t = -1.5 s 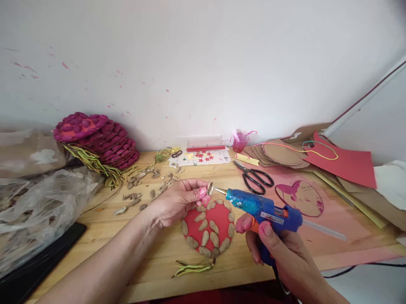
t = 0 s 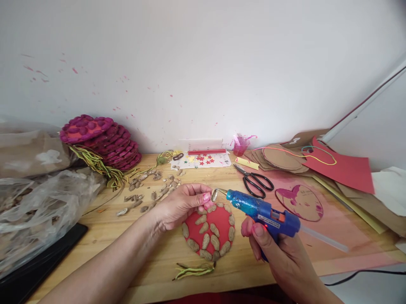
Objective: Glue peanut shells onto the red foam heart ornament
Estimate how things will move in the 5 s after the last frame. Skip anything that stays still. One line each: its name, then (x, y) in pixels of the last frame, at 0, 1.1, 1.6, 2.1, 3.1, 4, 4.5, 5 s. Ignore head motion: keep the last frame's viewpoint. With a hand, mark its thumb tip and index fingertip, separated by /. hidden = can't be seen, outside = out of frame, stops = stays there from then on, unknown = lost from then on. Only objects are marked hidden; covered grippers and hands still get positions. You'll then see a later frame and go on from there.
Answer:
blue hot glue gun: (265, 215) (265, 215) (263, 217) (262, 222) (257, 225) (260, 226) (260, 226) (259, 222)
right hand: (254, 224)/(248, 234) (254, 224)/(251, 237) (253, 223)/(255, 245) (252, 231)/(248, 242) (247, 236)/(251, 258) (249, 235)/(251, 252) (248, 234)/(253, 252) (247, 231)/(251, 244)

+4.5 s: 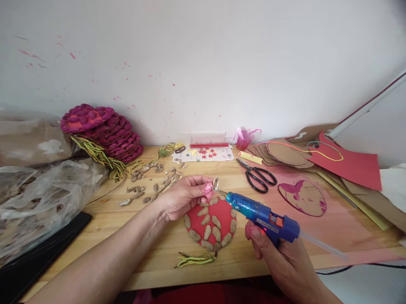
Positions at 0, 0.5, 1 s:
blue hot glue gun: (264, 219) (262, 215) (259, 188)
peanut shell half: (216, 184) (214, 184) (220, 203)
left hand: (215, 187)/(212, 187) (214, 185)/(212, 185) (213, 199)/(217, 203)
right hand: (252, 227)/(255, 244) (250, 223)/(254, 237) (255, 191)/(245, 200)

